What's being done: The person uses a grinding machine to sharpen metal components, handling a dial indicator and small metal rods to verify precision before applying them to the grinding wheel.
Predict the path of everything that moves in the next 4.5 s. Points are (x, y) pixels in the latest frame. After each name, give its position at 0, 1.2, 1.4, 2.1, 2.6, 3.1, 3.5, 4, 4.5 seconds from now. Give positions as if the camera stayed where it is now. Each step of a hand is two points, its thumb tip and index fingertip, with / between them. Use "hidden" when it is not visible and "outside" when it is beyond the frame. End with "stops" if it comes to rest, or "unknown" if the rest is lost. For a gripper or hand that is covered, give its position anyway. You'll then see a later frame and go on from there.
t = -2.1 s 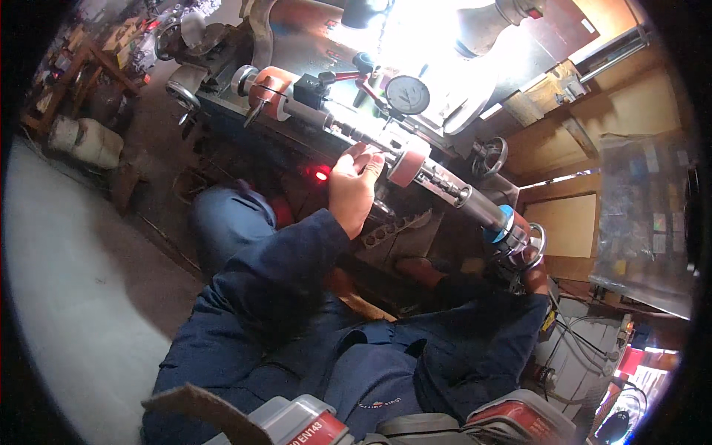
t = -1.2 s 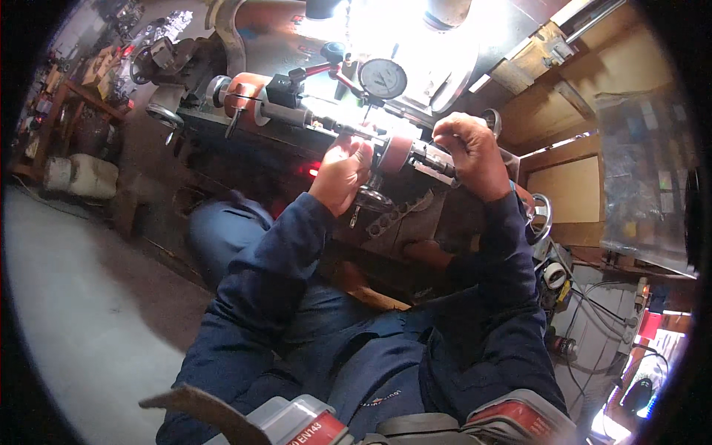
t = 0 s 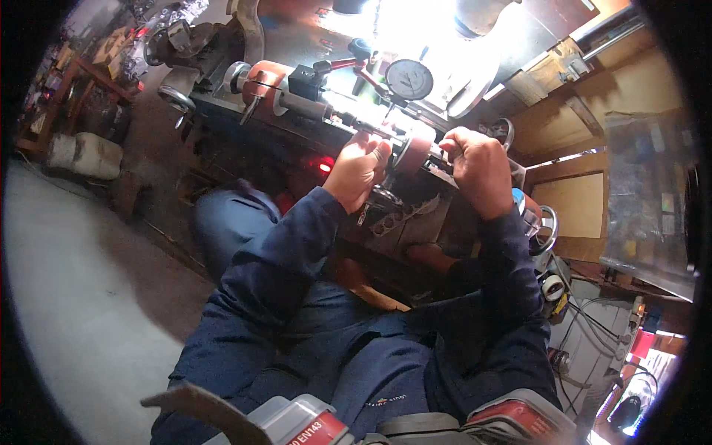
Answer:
thin metal rod: (435, 145) hidden hidden hidden hidden hidden hidden hidden (523, 274)
left hand: (386, 136)/(386, 139) (384, 130)/(380, 150) (371, 128)/(378, 146) (448, 224)/(439, 211) (448, 231)/(443, 220) (448, 230)/(443, 219) (449, 230)/(442, 221) (451, 230)/(445, 219) (484, 263)/(500, 237)
right hand: (453, 147)/(447, 142) (542, 240)/(541, 232) (544, 252)/(544, 244) (535, 213)/(526, 212) (546, 252)/(540, 249) (564, 224)/(556, 222) (547, 210)/(537, 209) (537, 241)/(528, 239) (574, 273)/(557, 235)

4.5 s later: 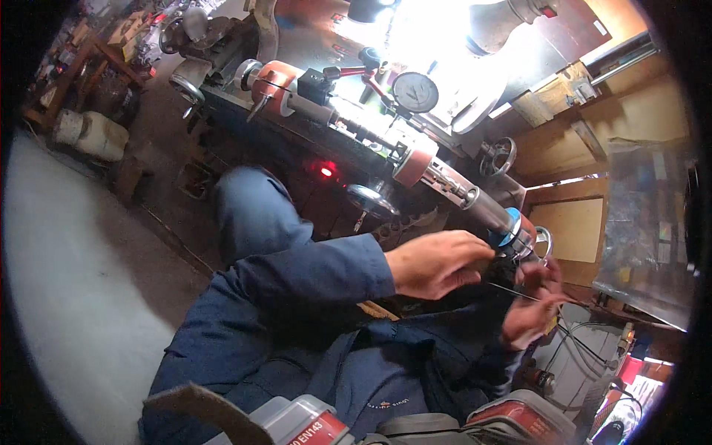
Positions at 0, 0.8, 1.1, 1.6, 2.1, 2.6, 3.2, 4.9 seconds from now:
thin metal rod: (513, 291) (394, 122) (389, 124) (389, 126) (389, 125) (392, 125) (392, 127) hidden
left hand: (475, 278)/(492, 254) (392, 130)/(389, 125) (392, 139)/(388, 135) (396, 151)/(388, 148) (401, 149)/(388, 154) (402, 148)/(391, 153) (404, 150)/(391, 153) (370, 106)/(362, 104)
right hand: (563, 294)/(550, 256) (544, 249)/(540, 248) (537, 258)/(536, 253) (538, 263)/(537, 254) (539, 261)/(536, 253) (540, 262)/(537, 252) (539, 263)/(537, 252) (526, 265)/(525, 261)

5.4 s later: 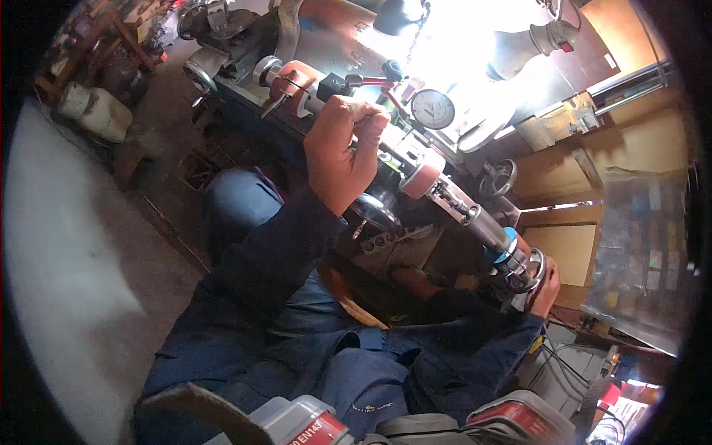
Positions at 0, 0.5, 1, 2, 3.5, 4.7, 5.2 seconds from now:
left hand: (387, 118)/(377, 115) (387, 114)/(379, 112) (394, 117)/(384, 113) (388, 117)/(381, 114) (409, 144)/(406, 139) (411, 164)/(402, 162) (416, 164)/(407, 164)
right hand: (550, 263)/(542, 260) (514, 256)/(511, 251) (538, 288)/(532, 285) (528, 261)/(523, 254) (545, 273)/(546, 272) (517, 292)/(530, 291) (528, 292)/(528, 289)

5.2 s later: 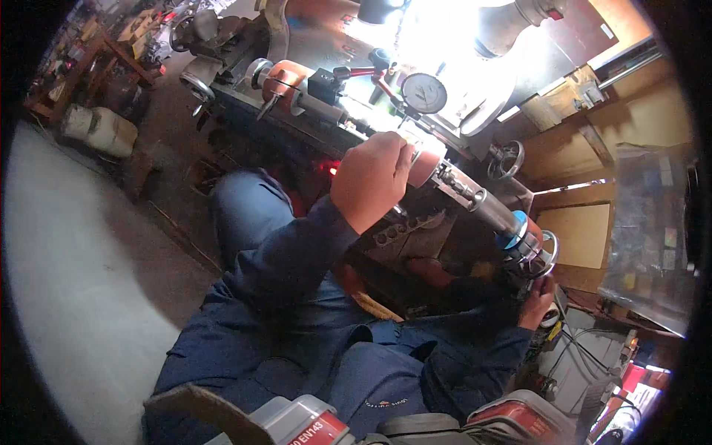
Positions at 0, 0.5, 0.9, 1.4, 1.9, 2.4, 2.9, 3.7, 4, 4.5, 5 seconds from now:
stepped metal shaft workpiece: (363, 128) (363, 128) (363, 128) (363, 128) (363, 128) (363, 128) (363, 128) (396, 143) (392, 141) (387, 141) (382, 138)
left hand: (413, 153)/(404, 153) (461, 284)/(454, 275) (464, 285)/(458, 276) (462, 284)/(456, 276) (464, 285)/(458, 275) (462, 282)/(456, 273) (462, 286)/(461, 278) (395, 155)/(391, 156) (398, 153)/(393, 157) (401, 153)/(396, 156) (401, 154)/(400, 159)
right hand: (541, 276)/(540, 272) (562, 254)/(556, 252) (536, 248)/(535, 240) (558, 264)/(551, 261) (547, 237)/(542, 236) (536, 277)/(532, 275) (565, 255)/(561, 250) (485, 161)/(481, 154) (463, 158)/(462, 156) (462, 157)/(459, 155) (460, 164)/(456, 157)

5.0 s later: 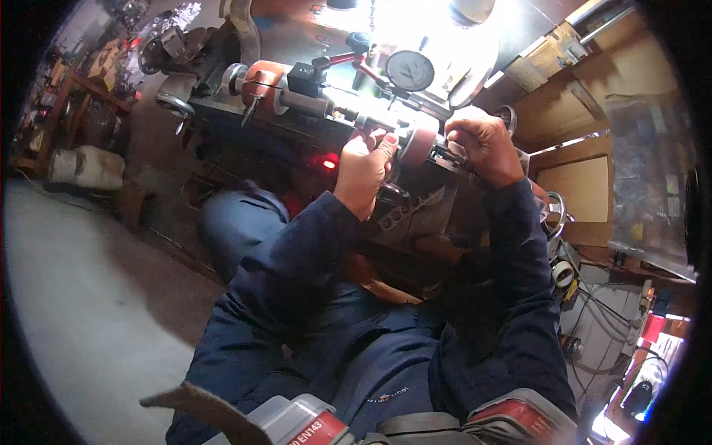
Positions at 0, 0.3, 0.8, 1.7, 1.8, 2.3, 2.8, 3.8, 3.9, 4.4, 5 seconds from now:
left hand: (394, 136)/(394, 141) (395, 135)/(394, 139) (396, 137)/(394, 134) (394, 135)/(395, 141) (394, 128)/(395, 140) (381, 124)/(383, 135) (381, 127)/(374, 131) (387, 131)/(380, 128) (387, 131)/(381, 129) (394, 131)/(389, 131) (390, 132)/(389, 134)
right hand: (455, 137)/(451, 130) (456, 137)/(452, 129) (457, 135)/(452, 131) (518, 143)/(520, 134) (559, 168)/(565, 158) (541, 216)/(542, 206) (555, 243)/(554, 236) (571, 206)/(564, 202) (568, 203)/(557, 199) (556, 224)/(558, 216) (480, 131)/(480, 131)

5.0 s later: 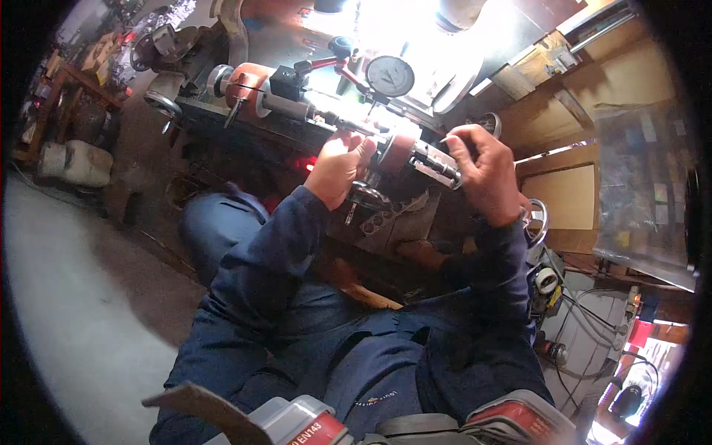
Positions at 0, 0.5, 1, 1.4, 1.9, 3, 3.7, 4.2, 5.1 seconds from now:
thin metal rod: (443, 140) (428, 144) (425, 151) (428, 146) (462, 133) (431, 147) (423, 149) (426, 143) hidden
left hand: (371, 137)/(371, 140) (373, 136)/(377, 138) (374, 138)/(378, 136) (375, 139)/(377, 136) (380, 132)/(380, 148) (360, 150)/(359, 147) (364, 154)/(364, 148) (364, 153)/(366, 147) (368, 142)/(363, 140)
right hand: (462, 138)/(462, 138) (439, 140)/(442, 139) (441, 138)/(443, 140) (439, 140)/(444, 144) (472, 133)/(474, 133) (439, 140)/(439, 140) (436, 148)/(435, 145) (442, 145)/(435, 138) (490, 141)/(490, 136)

